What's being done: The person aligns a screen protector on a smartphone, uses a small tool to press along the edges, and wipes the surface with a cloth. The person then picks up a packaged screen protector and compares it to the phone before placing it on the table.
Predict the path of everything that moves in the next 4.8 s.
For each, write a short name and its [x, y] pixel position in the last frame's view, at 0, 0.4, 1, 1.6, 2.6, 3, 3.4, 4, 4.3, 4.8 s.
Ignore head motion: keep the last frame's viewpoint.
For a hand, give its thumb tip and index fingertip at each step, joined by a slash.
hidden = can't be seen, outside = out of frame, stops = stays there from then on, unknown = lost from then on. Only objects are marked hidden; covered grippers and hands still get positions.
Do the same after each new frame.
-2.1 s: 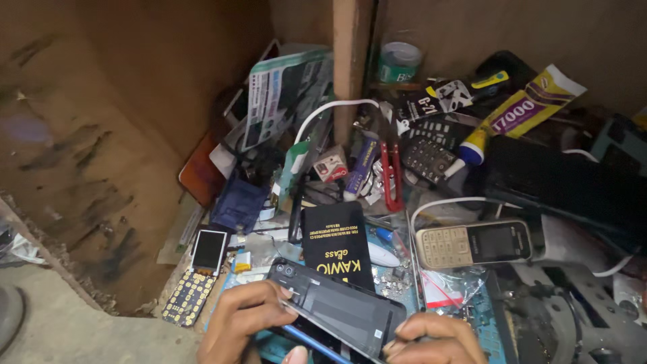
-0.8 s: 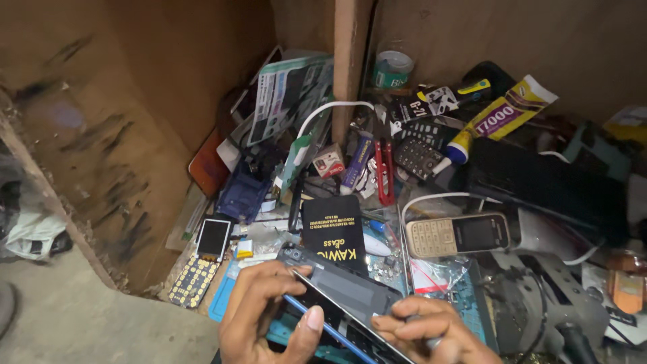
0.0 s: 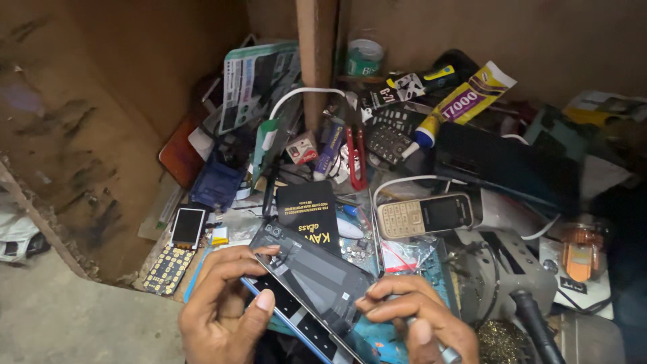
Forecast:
blue smartphone with loose black screen: [305, 311] [302, 316] [299, 317] [304, 324] [312, 320] [312, 325] [302, 338] [290, 327] [292, 321] [297, 347]
small silver screwdriver: [441, 347] [403, 360] hidden hidden outside outside outside [482, 320] [416, 282] [385, 276]
left hand: [268, 293]/[262, 272] [265, 295]/[258, 275] [297, 338]/[243, 290] [311, 349]/[255, 285] [322, 341]/[257, 256] [317, 345]/[256, 257] [305, 351]/[251, 259] outside/[236, 260] [264, 355]/[234, 264] outside/[273, 288]
right hand: [420, 313]/[377, 319] outside/[348, 331] outside/[341, 350] outside/[353, 350] [371, 336]/[367, 327] [372, 336]/[366, 326] outside/[353, 343] [448, 308]/[451, 287] [385, 311]/[410, 261] [383, 293]/[398, 271]

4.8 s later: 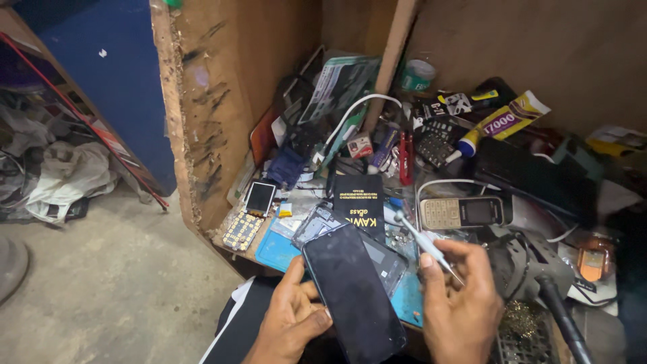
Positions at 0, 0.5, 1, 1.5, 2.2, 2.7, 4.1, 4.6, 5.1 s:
blue smartphone with loose black screen: [353, 294] [351, 295] [351, 294] [353, 294] [352, 293] [351, 287] [327, 194] [343, 205] [360, 221]
small silver screwdriver: [427, 246] [395, 246] [373, 248] [439, 164] stops
black KAWIO screen protector sheet: [359, 209] [359, 209] [359, 209] [359, 209] [353, 208] [369, 197] [423, 291] [405, 291] [420, 294]
left hand: [330, 312]/[328, 250] [332, 307]/[328, 248] [333, 308]/[331, 250] [334, 307]/[334, 253] [336, 308]/[338, 254] [336, 305]/[333, 256] [329, 223]/[306, 193] [346, 238]/[326, 203] [351, 247]/[331, 183]
right hand: [426, 258]/[438, 243] [403, 263]/[409, 243] [380, 263]/[388, 227] [439, 186]/[440, 175] [368, 196]/[381, 178] [378, 183]/[401, 168] [435, 248]/[443, 230] [416, 255]/[423, 237] [439, 254]/[435, 244]

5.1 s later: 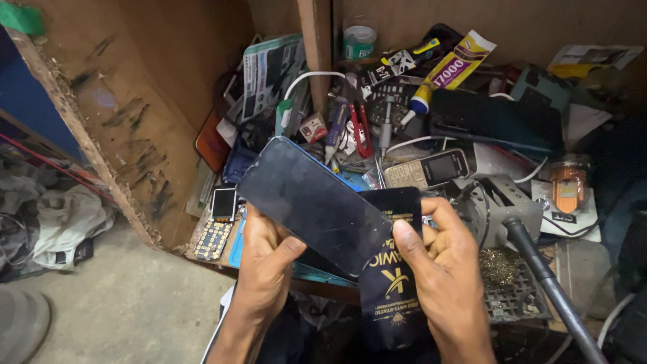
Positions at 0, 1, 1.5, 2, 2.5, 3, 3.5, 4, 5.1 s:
blue smartphone with loose black screen: [313, 207] [357, 267] [343, 251] [340, 255] [313, 246] [298, 250] [285, 250] [275, 245] [293, 249]
black KAWIO screen protector sheet: [392, 268] [404, 264] [386, 260] [382, 260] [335, 242] [408, 226] [401, 148] [350, 188] [350, 188]
left hand: [306, 236]/[279, 175] [335, 261]/[327, 194] [312, 233]/[295, 183] [340, 240]/[310, 194] [296, 231]/[313, 196] [303, 246]/[317, 206] [263, 239]/[306, 201] [265, 239]/[291, 201] [290, 259]/[284, 179]
right hand: [398, 224]/[396, 215] [407, 217]/[403, 194] [388, 226]/[408, 190] [378, 226]/[393, 188] [349, 252]/[356, 204] [426, 235]/[466, 205] [415, 157]/[429, 121] [313, 262]/[322, 219] [303, 303]/[290, 246]

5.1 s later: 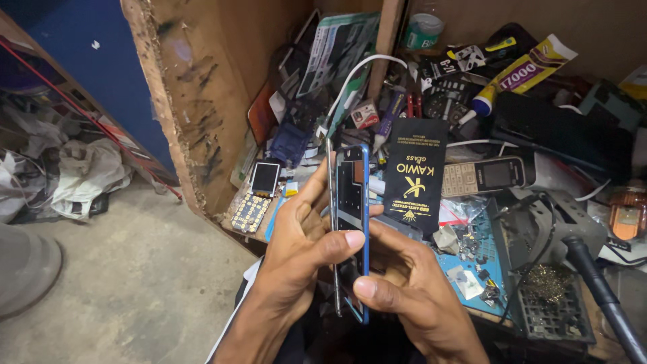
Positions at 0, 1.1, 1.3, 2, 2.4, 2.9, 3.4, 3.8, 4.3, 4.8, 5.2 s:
blue smartphone with loose black screen: [350, 231] [350, 225] [353, 219] [360, 222] [359, 224] [365, 233] [368, 228] [369, 214] [376, 201] [387, 192] [397, 196]
left hand: [357, 239]/[341, 158] [352, 227]/[322, 149] [365, 230]/[320, 139] [368, 227]/[313, 156] [348, 212]/[317, 166] [347, 204]/[318, 174] [351, 201]/[318, 159] [368, 228]/[315, 140] [378, 232]/[279, 133] [380, 228]/[288, 138] [329, 207]/[322, 182]
right hand: [366, 286]/[337, 227] [366, 283]/[357, 216] [370, 286]/[368, 207] [392, 279]/[363, 224] [393, 269]/[354, 237] [404, 260]/[355, 245] [407, 262]/[357, 246] [408, 270]/[384, 221] [423, 274]/[414, 193] [451, 246]/[408, 198] [469, 230]/[421, 200]

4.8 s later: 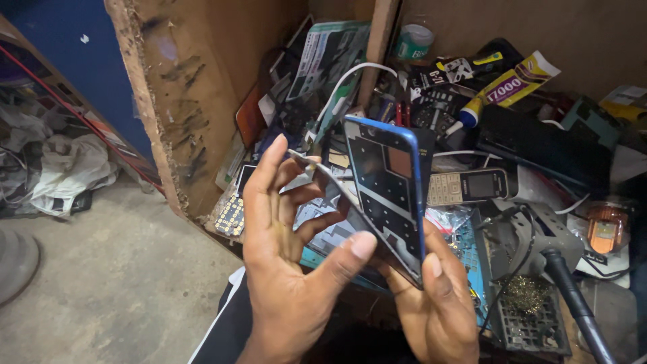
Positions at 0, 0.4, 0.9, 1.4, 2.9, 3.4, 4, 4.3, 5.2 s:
blue smartphone with loose black screen: [376, 200] [386, 204] [340, 227] [311, 232] [351, 248] [365, 246] [355, 240] [353, 239] [371, 240]
left hand: [368, 237]/[279, 144] [318, 213]/[312, 189] [325, 263]/[297, 131] [326, 195]/[292, 152] [359, 237]/[330, 143] [358, 242]/[341, 151] [326, 237]/[338, 194] [321, 223]/[340, 189] [371, 243]/[329, 160]
right hand: [437, 255]/[397, 206] [455, 239]/[410, 208] [403, 243]/[346, 249] [332, 297]/[347, 211] [371, 313]/[386, 212] [377, 299]/[405, 205] [357, 304]/[409, 204] [352, 304]/[407, 205] [378, 295]/[404, 203]

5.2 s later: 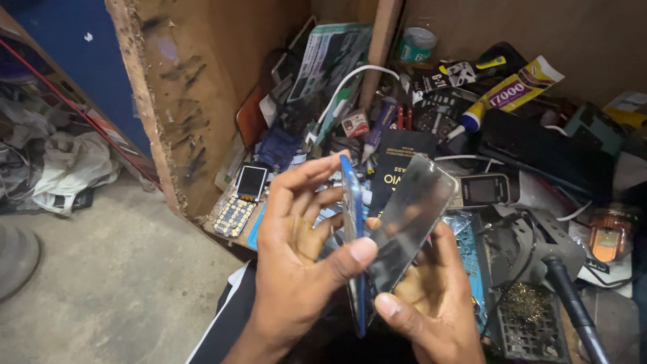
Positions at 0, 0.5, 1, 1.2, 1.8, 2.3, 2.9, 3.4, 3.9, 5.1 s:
blue smartphone with loose black screen: [372, 243] [390, 232] [345, 235] [347, 231] [343, 225] [340, 226] [347, 233] [379, 231] [365, 229] [266, 202]
left hand: [372, 246]/[332, 162] [403, 285]/[322, 169] [316, 218]/[298, 151] [317, 215]/[312, 170] [297, 207]/[297, 193] [300, 205]/[293, 197] [304, 211]/[292, 202] [392, 293]/[343, 170] [381, 271]/[373, 205] [249, 200]/[281, 192]
right hand: [379, 298]/[406, 207] [394, 303]/[408, 219] [345, 289]/[406, 207] [342, 287]/[411, 206] [341, 290]/[427, 211] [343, 288]/[437, 215] [356, 290]/[456, 218] [391, 282]/[446, 204] [385, 277]/[432, 209] [345, 276]/[356, 241]

